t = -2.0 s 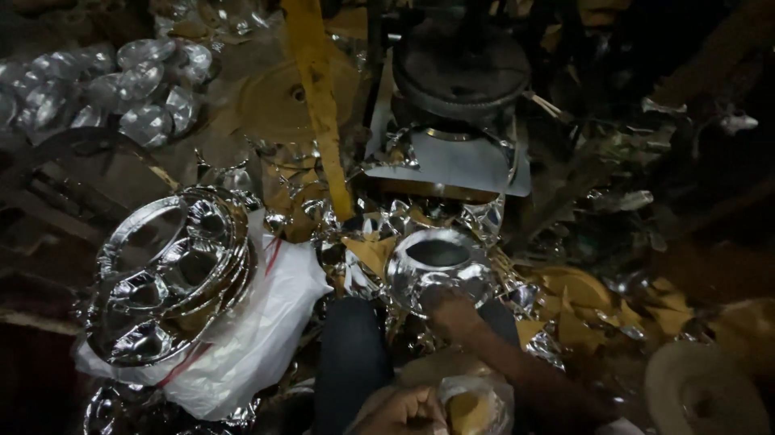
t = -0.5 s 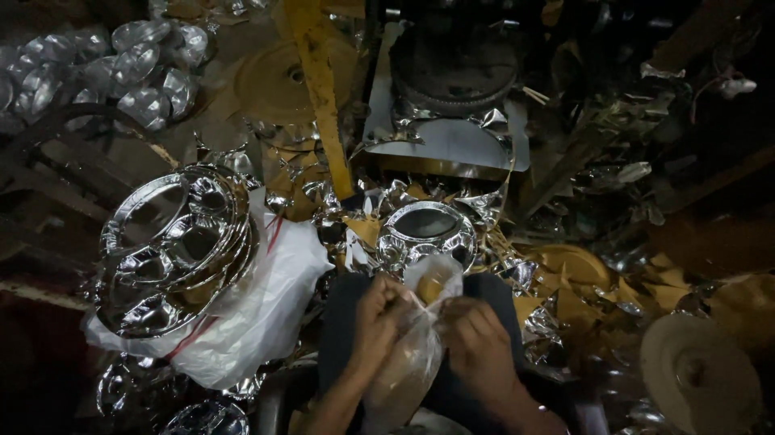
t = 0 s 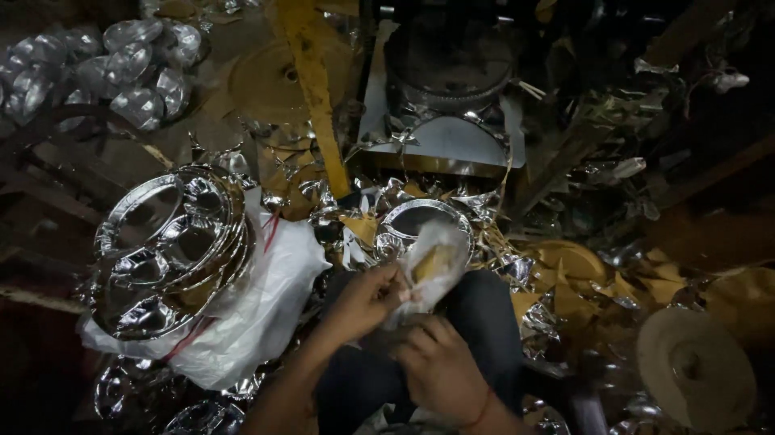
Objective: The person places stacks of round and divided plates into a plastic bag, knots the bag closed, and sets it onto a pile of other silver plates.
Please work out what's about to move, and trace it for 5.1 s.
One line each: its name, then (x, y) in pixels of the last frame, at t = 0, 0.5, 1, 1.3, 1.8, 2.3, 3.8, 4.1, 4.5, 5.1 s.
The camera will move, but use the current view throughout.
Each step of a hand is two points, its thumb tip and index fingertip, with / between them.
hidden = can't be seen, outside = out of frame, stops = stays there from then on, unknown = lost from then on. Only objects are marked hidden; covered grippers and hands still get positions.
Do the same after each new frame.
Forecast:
brown-backed plate stack in clear plastic bag: (418, 296) (417, 330) (422, 328) (423, 333) (428, 337) (418, 352) (365, 309) (370, 317) (57, 58) (98, 128)
silver divided plate: hidden hidden hidden hidden (451, 99) (449, 122) (439, 211) stops
left hand: (405, 292)/(401, 292) (413, 323)/(410, 322) (416, 317)/(413, 316) (424, 317)/(420, 314) (433, 379)/(426, 362) (423, 409)/(431, 397) (331, 326)/(316, 302) (284, 308)/(302, 316) (4, 128)/(48, 118) (164, 269)/(113, 271)
right hand: (410, 361)/(401, 347) (441, 332)/(432, 311) (430, 341)/(430, 326) (437, 341)/(433, 330) (445, 387)/(437, 367) (454, 181)/(447, 142) (409, 324)/(432, 295) (447, 330)/(440, 298) (465, 317)/(455, 318) (451, 318)/(451, 316)

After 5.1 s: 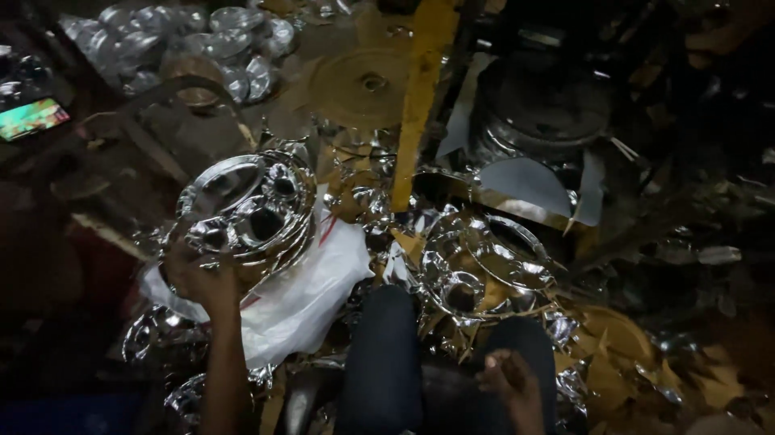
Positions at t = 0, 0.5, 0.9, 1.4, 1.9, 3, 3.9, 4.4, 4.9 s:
stack of silver divided plates: (242, 217) (241, 216) (244, 223) (245, 214) (422, 330) (453, 354) (457, 341) (462, 325) (470, 328)
silver divided plate: hidden hidden hidden (533, 135) (533, 165) (610, 277) stops
silver divided plate: hidden hidden hidden hidden hidden (448, 350) (556, 293) (457, 320) (365, 261)
left hand: (228, 248)/(184, 240) (224, 231)/(184, 238) (218, 240)/(205, 231) (212, 257)/(219, 245) (353, 342)/(348, 328) (398, 342)/(383, 308) (408, 332)/(397, 282) (380, 306)/(399, 288) (328, 295)/(318, 287)
right hand: (491, 363)/(490, 360) (481, 350)/(481, 347) (466, 307)/(472, 301) (498, 217)/(508, 193) (491, 208)/(502, 189) (515, 348)/(517, 328) (606, 336)/(609, 336) (505, 355)/(521, 323) (516, 336)/(506, 332)

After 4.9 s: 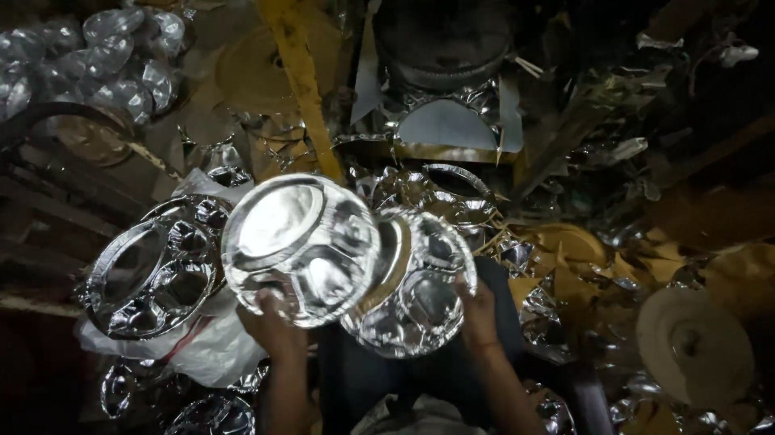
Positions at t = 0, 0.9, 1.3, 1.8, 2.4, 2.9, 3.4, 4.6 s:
stack of silver divided plates: (409, 284) (377, 325) (366, 316) (353, 302) (348, 320) (344, 316) (312, 309) (401, 327)
silver divided plate: hidden hidden hidden hidden (440, 214) (348, 307) hidden hidden
silver divided plate: (442, 193) (450, 203) (430, 199) (400, 183) hidden hidden hidden hidden
left hand: (270, 291)/(259, 287) (328, 373)/(302, 335) (319, 349)/(311, 323) (292, 319)/(311, 304) (307, 348)/(283, 309) (305, 341)/(279, 310) (273, 336)/(239, 312) (349, 340)/(333, 306)
right hand: (458, 279)/(450, 278) (447, 226)/(455, 217) (424, 242)/(433, 210) (394, 261)/(393, 249) (431, 241)/(422, 237) (378, 304)/(382, 298) (399, 282)/(392, 254) (427, 296)/(443, 261)

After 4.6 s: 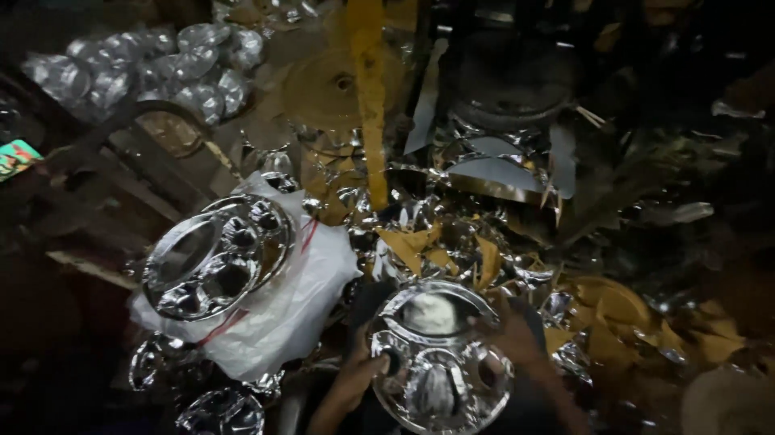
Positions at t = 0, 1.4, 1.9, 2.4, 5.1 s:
stack of silver divided plates: (440, 358) (445, 365) (445, 365) (443, 367) (417, 359)
silver divided plate: (208, 260) (232, 246) (233, 242) (359, 268) hidden
silver divided plate: hidden (496, 119) (482, 211) (445, 364) hidden
left hand: (384, 361)/(372, 323) (275, 273)/(275, 251) (263, 265)/(264, 249) (358, 342)/(363, 330) unknown
right hand: (469, 331)/(489, 296) (475, 183)/(482, 156) (469, 267)/(457, 238) outside/(438, 420) (470, 370)/(480, 343)

